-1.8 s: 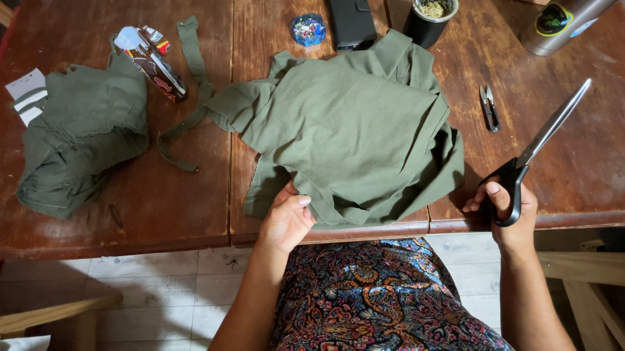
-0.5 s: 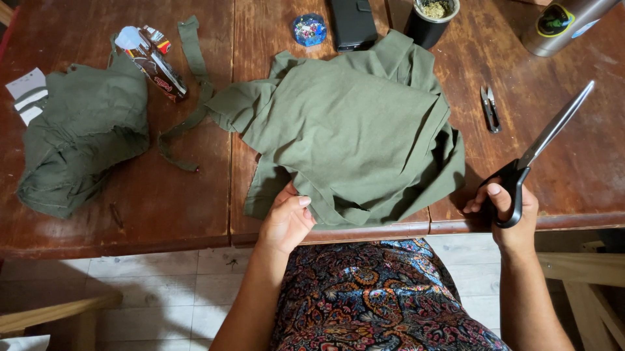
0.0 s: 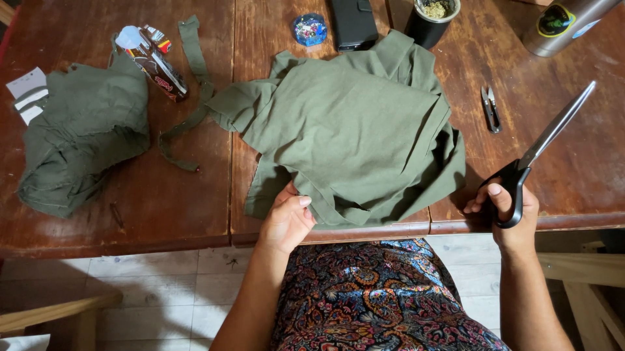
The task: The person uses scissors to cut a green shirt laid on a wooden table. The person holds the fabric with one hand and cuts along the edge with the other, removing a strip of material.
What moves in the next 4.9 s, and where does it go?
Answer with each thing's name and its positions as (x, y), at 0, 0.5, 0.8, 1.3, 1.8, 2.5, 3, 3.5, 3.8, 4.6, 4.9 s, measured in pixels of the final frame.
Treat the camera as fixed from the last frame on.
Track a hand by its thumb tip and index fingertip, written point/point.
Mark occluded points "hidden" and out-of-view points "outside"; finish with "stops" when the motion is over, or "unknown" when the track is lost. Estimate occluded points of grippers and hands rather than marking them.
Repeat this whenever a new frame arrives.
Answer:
left hand: (309, 201)/(307, 186) (308, 201)/(308, 184) (309, 201)/(306, 188) (308, 201)/(306, 188) (309, 200)/(307, 186) (308, 201)/(307, 184) (309, 201)/(305, 183) (310, 200)/(308, 188) (318, 204)/(307, 193) (313, 199)/(316, 177) (306, 199)/(310, 182)

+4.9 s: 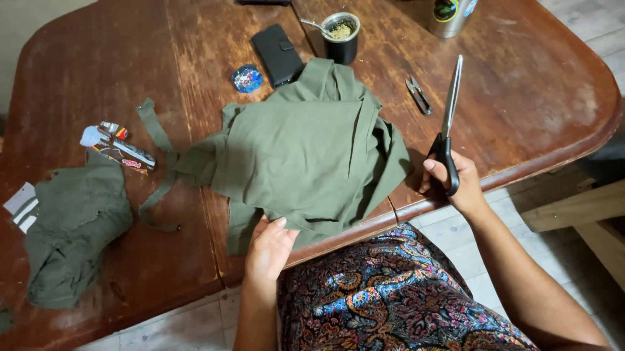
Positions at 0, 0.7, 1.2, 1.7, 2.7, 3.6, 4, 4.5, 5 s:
left hand: (281, 225)/(280, 209) (285, 213)/(285, 199) (290, 208)/(287, 195) stops

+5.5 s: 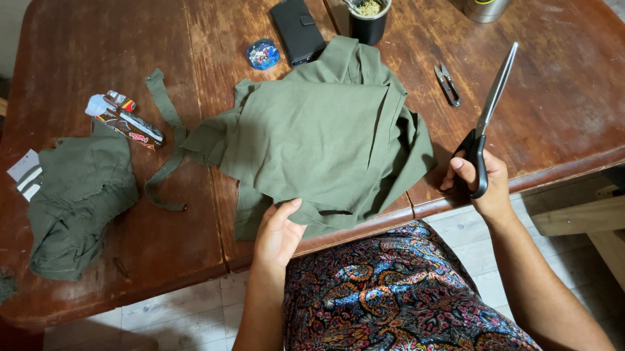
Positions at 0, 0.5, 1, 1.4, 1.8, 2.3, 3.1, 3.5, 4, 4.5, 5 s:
large black-handled scissors: (480, 131) (480, 139) (434, 230) (395, 246) (392, 240) (397, 255) (379, 245) (376, 244) (377, 244) (379, 245) (404, 249)
left hand: (300, 201)/(298, 186) (323, 229)/(317, 213) (342, 227)/(335, 219) (307, 208)/(292, 188) (306, 208)/(290, 188) (332, 230)/(324, 227) (340, 235)/(332, 230) (342, 234)/(334, 221) (343, 233)/(333, 217) (343, 233)/(334, 218) (339, 233)/(335, 227)
right hand: (450, 159)/(450, 167) (451, 168)/(455, 178) (459, 279)/(441, 273) (414, 288)/(413, 276) (419, 278)/(414, 277) (423, 293)/(435, 292) (398, 282)/(417, 274) (393, 276)/(412, 273) (395, 277)/(416, 272) (396, 278)/(417, 271) (424, 283)/(441, 280)

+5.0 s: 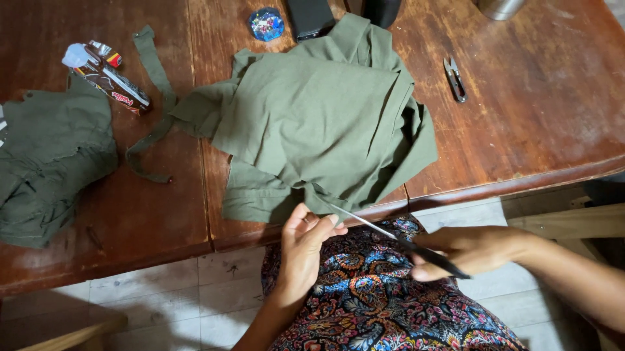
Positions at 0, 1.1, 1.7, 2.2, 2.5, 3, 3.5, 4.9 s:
large black-handled scissors: (397, 240) (408, 248) (381, 236) (368, 227) (367, 228) (367, 228) (362, 225) (374, 231)
green shirt: (317, 121) (318, 122) (315, 122) (311, 126) (307, 127) (306, 128) stops
left hand: (333, 219)/(330, 212) (335, 217)/(338, 210) (325, 208)/(321, 191) (329, 211)/(320, 185) (326, 209)/(318, 183) (327, 210)/(318, 182) (327, 213)/(321, 191) (297, 196)/(288, 179)
right hand: (415, 275)/(431, 273) (432, 284)/(441, 283) (395, 272)/(407, 262) (381, 261)/(392, 258) (377, 261)/(394, 256) (377, 262)/(392, 255) (372, 260)/(388, 254) (385, 265)/(405, 260)

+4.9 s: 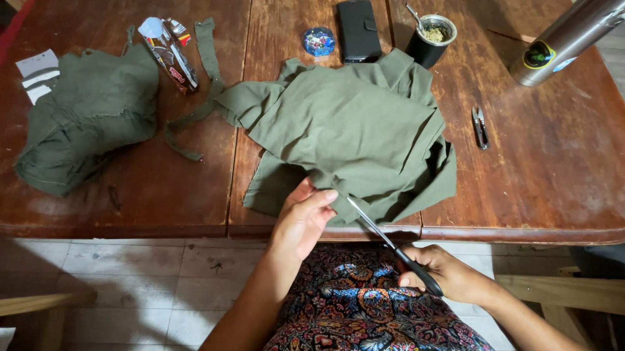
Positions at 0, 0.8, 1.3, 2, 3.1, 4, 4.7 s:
large black-handled scissors: (393, 247) (386, 238) (387, 234) (386, 234) (381, 231) (401, 255) (378, 232)
left hand: (333, 196)/(327, 179) (338, 194)/(326, 186) (354, 199)/(340, 189) (354, 199)/(341, 179) (352, 201)/(340, 179) (339, 191)/(333, 171) (336, 182)/(325, 167)
right hand: (399, 281)/(417, 281) (391, 272)/(400, 271) (392, 269)/(396, 269) (388, 270)/(402, 271) (383, 265)/(396, 268) (407, 292)/(422, 289) (384, 267)/(382, 267)

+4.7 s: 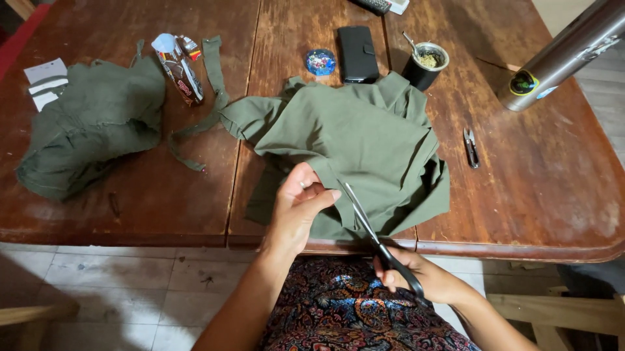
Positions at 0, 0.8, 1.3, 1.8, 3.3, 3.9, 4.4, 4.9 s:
large black-handled scissors: (377, 243) (372, 238) (374, 238) (375, 239) (375, 237) (424, 271) (435, 244) (397, 260)
green shirt: (350, 152) (349, 152) (349, 151) (349, 152) (353, 151) (363, 151) (370, 152) (360, 152)
left hand: (339, 193)/(328, 179) (341, 191)/(332, 176) (344, 192)/(334, 180) (346, 195)/(337, 181) (329, 188)/(314, 177) (293, 179)/(299, 164) outside (264, 139)/(279, 143)
right hand: (384, 277)/(381, 278) (371, 270)/(384, 279) (375, 271)/(387, 281) (375, 272)/(386, 280) (379, 274)/(389, 278) (431, 309)/(437, 309) (439, 293)/(427, 284) (406, 293)/(417, 297)

